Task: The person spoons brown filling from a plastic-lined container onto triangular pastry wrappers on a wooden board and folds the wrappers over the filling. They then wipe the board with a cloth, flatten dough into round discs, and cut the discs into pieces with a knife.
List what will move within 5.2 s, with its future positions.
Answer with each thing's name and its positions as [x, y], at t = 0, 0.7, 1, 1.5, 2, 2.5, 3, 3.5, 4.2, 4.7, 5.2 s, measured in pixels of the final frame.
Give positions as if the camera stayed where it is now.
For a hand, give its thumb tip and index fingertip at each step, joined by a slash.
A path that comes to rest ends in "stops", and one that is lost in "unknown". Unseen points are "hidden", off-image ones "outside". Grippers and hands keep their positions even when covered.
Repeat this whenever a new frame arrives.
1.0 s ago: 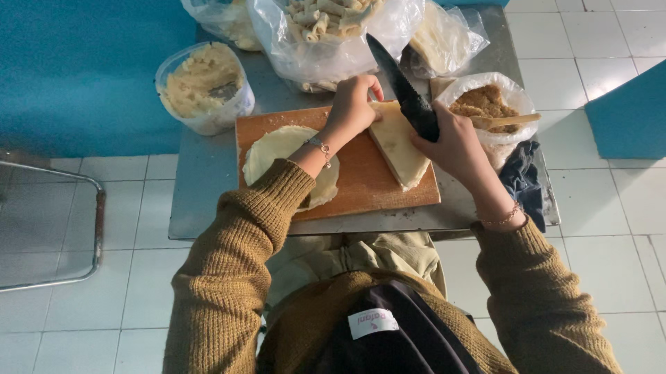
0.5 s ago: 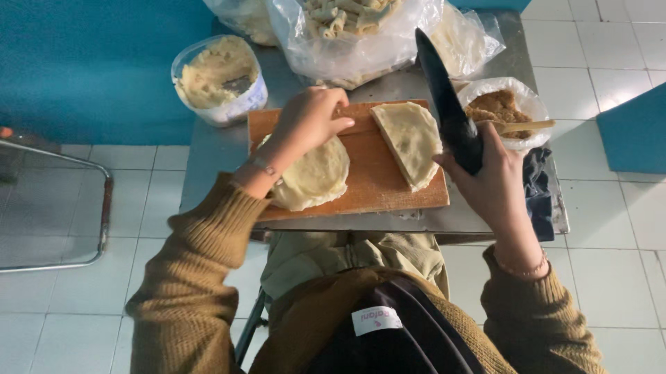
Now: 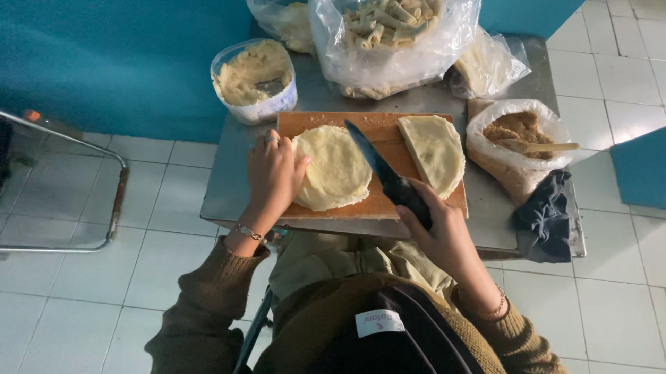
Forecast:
black kitchen knife: [389, 178] [463, 167] [428, 175] [370, 176] [367, 178] [364, 178] [364, 180] [367, 183] [371, 193] [381, 206] [381, 209]
round stack of pastry wrappers: [329, 167] [375, 165] [360, 172] stops
left hand: [307, 159]/[287, 148] [353, 140]/[340, 129] [339, 149]/[326, 129] [336, 176]/[334, 166] [334, 177]/[336, 163] [334, 171]/[359, 160] [332, 165]/[357, 157] [333, 166]/[358, 155] [332, 166]/[358, 155] [335, 190]/[377, 177] [336, 190]/[378, 171]
right hand: [401, 210]/[406, 181] [468, 206]/[476, 177] [436, 210]/[443, 178] [378, 205]/[378, 165] [372, 206]/[372, 169] [367, 204]/[369, 171] [369, 209]/[371, 176] [371, 210]/[370, 176] [382, 234]/[383, 197] [384, 242]/[385, 202] [391, 248]/[394, 210]

